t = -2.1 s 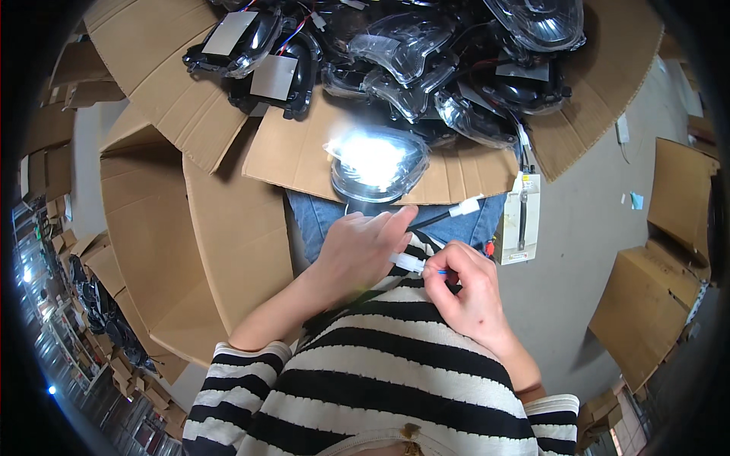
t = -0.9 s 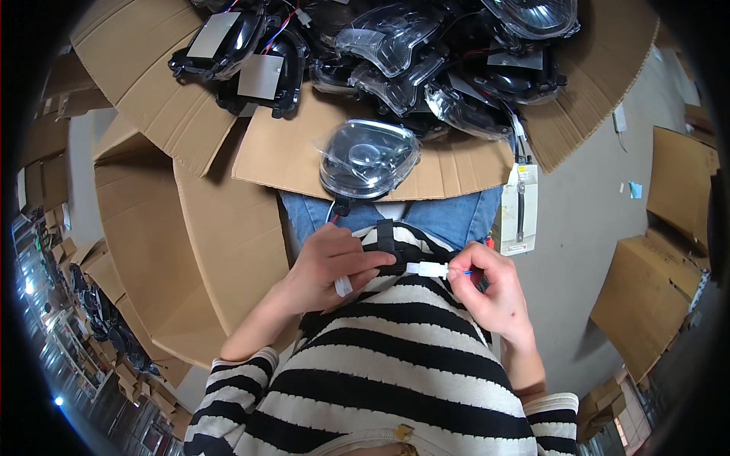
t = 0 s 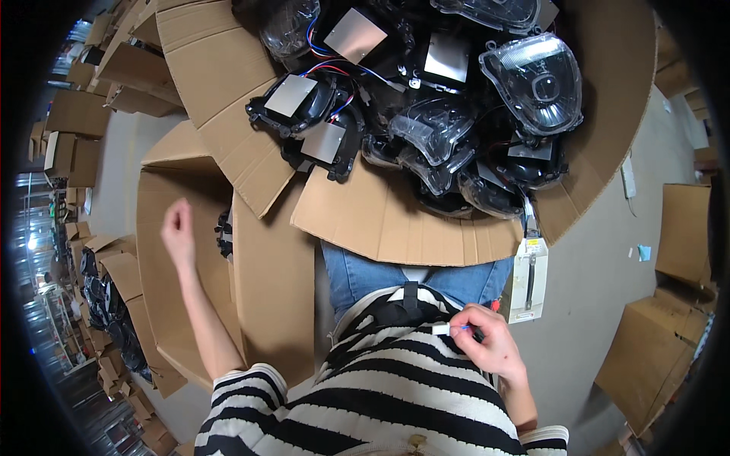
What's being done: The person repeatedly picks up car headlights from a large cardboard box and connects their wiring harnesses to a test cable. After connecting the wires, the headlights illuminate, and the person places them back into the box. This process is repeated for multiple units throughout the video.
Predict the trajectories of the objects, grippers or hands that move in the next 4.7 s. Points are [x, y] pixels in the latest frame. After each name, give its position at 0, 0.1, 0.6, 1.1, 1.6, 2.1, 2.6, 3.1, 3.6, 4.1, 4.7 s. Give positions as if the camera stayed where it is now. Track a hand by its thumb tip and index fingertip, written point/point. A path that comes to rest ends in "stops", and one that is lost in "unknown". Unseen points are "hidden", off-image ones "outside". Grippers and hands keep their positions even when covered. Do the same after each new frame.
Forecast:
test cable with white plug: [452, 329] [442, 326] [452, 327] [446, 324] [466, 347] [509, 356] [518, 357] [512, 351] [511, 347] [548, 349] [533, 354]
black headlight with clear lens: [293, 100] [293, 100] [294, 111] [373, 203] [424, 245] [441, 245] [442, 252] [445, 253] [441, 252] [437, 247] [444, 249]
left hand: [192, 203]/[193, 198] [211, 146]/[211, 140] [306, 82]/[304, 81] [369, 260]/[376, 254] [427, 322]/[441, 305] [470, 338]/[488, 335] [462, 343]/[467, 347] [467, 340]/[466, 345] [476, 342]/[469, 345] [457, 325]/[472, 311] [457, 323]/[458, 322]
right hand: [454, 331]/[455, 328] [446, 330]/[448, 327] [451, 330]/[453, 328] [449, 328]/[450, 325] [470, 349]/[470, 344] [509, 358]/[509, 355] [520, 357]/[520, 355] [514, 352]/[517, 351] [513, 349]/[517, 349] [548, 350]/[548, 348] [535, 356]/[537, 353]

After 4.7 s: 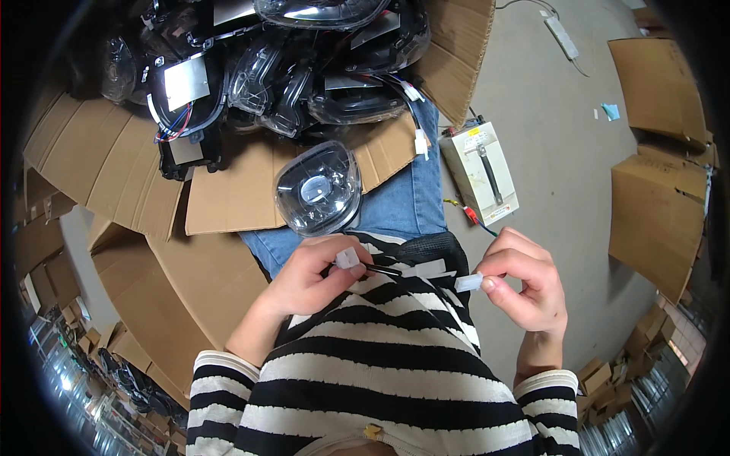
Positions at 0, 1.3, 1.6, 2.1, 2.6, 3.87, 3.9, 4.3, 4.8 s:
test cable with white plug: [479, 280] [449, 288] [438, 287] [475, 258] [415, 272] [387, 282] stops
black headlight with clear lens: [317, 189] [316, 193] [315, 193] [249, 200] [169, 276] hidden hidden hidden hidden
black headlight with clear lens: [187, 89] [187, 89] [187, 89] [187, 89] [187, 89] [187, 123] [191, 121] [181, 128] [166, 206]
left hand: [359, 270]/[364, 268] [355, 279]/[358, 286] [358, 282]/[356, 290] [154, 322]/[168, 310] [149, 278]/[155, 278] [131, 128]/[139, 125] [139, 133]/[144, 133] [145, 132]/[154, 130] [137, 170]/[147, 142]
right hand: [483, 282]/[484, 278] [459, 285]/[462, 282] [449, 285]/[455, 280] [476, 262]/[475, 258] [423, 272]/[423, 268] [397, 280]/[397, 277] [397, 279]/[397, 277] [397, 278]/[394, 275] [391, 284]/[389, 279]

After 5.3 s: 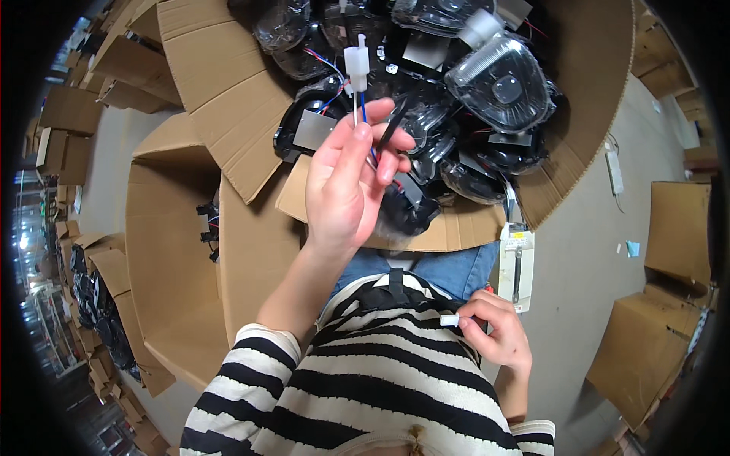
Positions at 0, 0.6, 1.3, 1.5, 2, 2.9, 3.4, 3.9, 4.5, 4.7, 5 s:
test cable with white plug: [457, 320] [433, 318] [455, 298] [462, 293] [512, 299] [498, 319] [496, 325] [522, 310] [573, 223] [559, 195] [549, 190]
black headlight with clear lens: [399, 207] [338, 228] [374, 208] [380, 206] [384, 204] [407, 195] [405, 195] [381, 207] [163, 231] [182, 240] hidden
left hand: [360, 130]/[386, 107] [268, 224]/[288, 212] [395, 269]/[413, 256] [404, 267]/[421, 257] [417, 278]/[433, 263] [417, 249]/[414, 256] [429, 252]/[417, 261] [448, 266]/[438, 269] [83, 245]/[88, 240] [173, 203]/[180, 211] [223, 195]/[226, 196]
right hand: [463, 323]/[463, 319] [442, 321]/[441, 316] [458, 303]/[459, 303] [463, 296]/[464, 299] [513, 304]/[511, 305] [504, 321]/[508, 311] [507, 332]/[510, 314] [519, 317]/[522, 304] [574, 223]/[571, 220] [564, 199]/[561, 198] [551, 190]/[551, 190]

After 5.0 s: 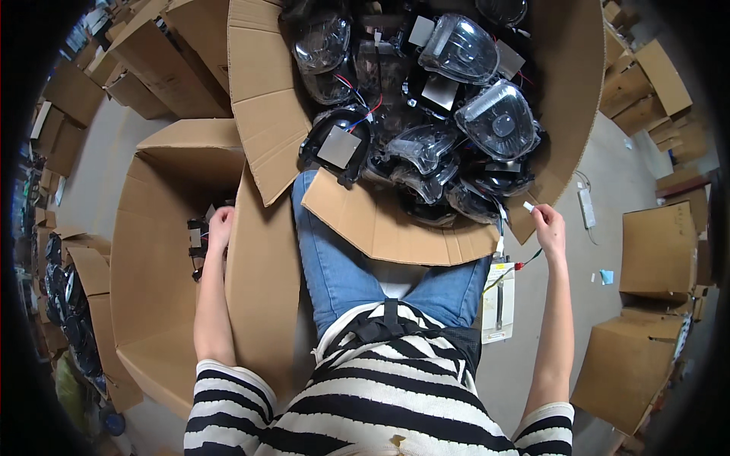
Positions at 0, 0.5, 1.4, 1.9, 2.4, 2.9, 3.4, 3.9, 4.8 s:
test cable with white plug: [533, 211] [541, 212] [533, 220] [503, 282] [412, 288] [412, 285] [439, 292] [437, 287] [445, 250]
black headlight with clear lens: [339, 144] [339, 144] [338, 162] [344, 196] [368, 217] [369, 215] [366, 220] [368, 219] [382, 199]
left hand: [227, 205]/[229, 207] [302, 141]/[295, 127] [338, 167]/[330, 171] [366, 270]/[362, 261] [379, 276]/[390, 260] [374, 277]/[393, 261] [375, 297]/[389, 266] [381, 291]/[400, 273] [413, 269]/[430, 260]
right hand: [535, 210]/[534, 211] [542, 210]/[542, 212] [537, 221]/[536, 222] [508, 284]/[505, 282] [417, 288]/[417, 288] [414, 285]/[414, 290] [442, 293]/[440, 295] [442, 287]/[439, 286] [451, 251]/[446, 244]

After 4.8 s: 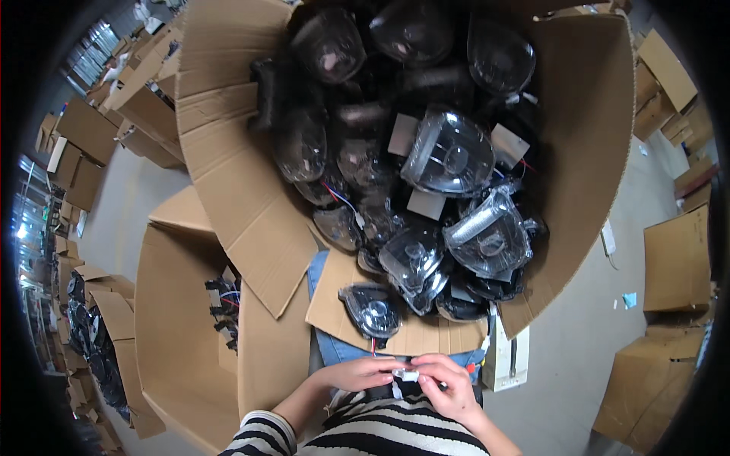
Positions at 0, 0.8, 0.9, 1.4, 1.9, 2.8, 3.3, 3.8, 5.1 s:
test cable with white plug: [415, 376] [424, 365] [426, 365] [421, 367] [407, 385] [447, 398] [463, 351] [444, 409] [430, 408]
black headlight with clear lens: [372, 310] [370, 311] [369, 311] [368, 314] [379, 317] [285, 371] hidden hidden hidden
black headlight with clear lens: [488, 236] [488, 236] [488, 236] [488, 236] [488, 236] [488, 236] [488, 236] [496, 293] [376, 346]
left hand: [393, 378]/[410, 368] [396, 353]/[408, 357] [397, 356]/[408, 358] [400, 359]/[405, 363] [386, 382]/[390, 381] [140, 395]/[145, 379] [216, 323]/[219, 323] [395, 370]/[407, 362] [368, 390]/[376, 386]
right hand: [420, 377]/[416, 371] [429, 369]/[430, 362] [430, 371]/[430, 365] [429, 374]/[430, 369] [412, 390]/[414, 389] [453, 399]/[451, 398] [469, 355]/[467, 354] [449, 410]/[447, 409] [430, 408]/[428, 405]

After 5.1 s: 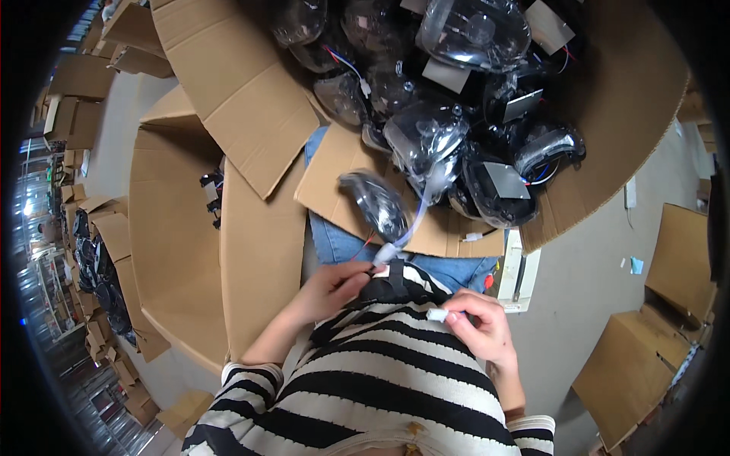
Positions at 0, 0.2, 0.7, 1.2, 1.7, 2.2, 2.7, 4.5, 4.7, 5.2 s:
test cable with white plug: [445, 316] [422, 307] [382, 293] [371, 300] [448, 280] [446, 296] [446, 290] [416, 267] [411, 260] [434, 273]
black headlight with clear lens: [375, 205] [396, 217] [348, 208] [347, 201] [363, 192] [372, 179] [374, 178] [374, 179] [372, 179] [230, 230]
left hand: [364, 281]/[376, 278] [350, 286]/[366, 285] [337, 295]/[350, 301] [335, 298]/[336, 307] [373, 286]/[376, 276] [401, 252]/[398, 251] [396, 246]/[396, 240] [384, 245]/[389, 247] [386, 244]/[390, 243] [93, 241]/[92, 222]
right hand: [446, 316]/[443, 311] [424, 309]/[423, 307] [391, 295]/[387, 292] [382, 301]/[385, 298] [451, 286]/[449, 283] [452, 299]/[453, 297] [447, 294]/[450, 293] [419, 267]/[423, 270] [414, 265]/[415, 266] [438, 278]/[438, 279]

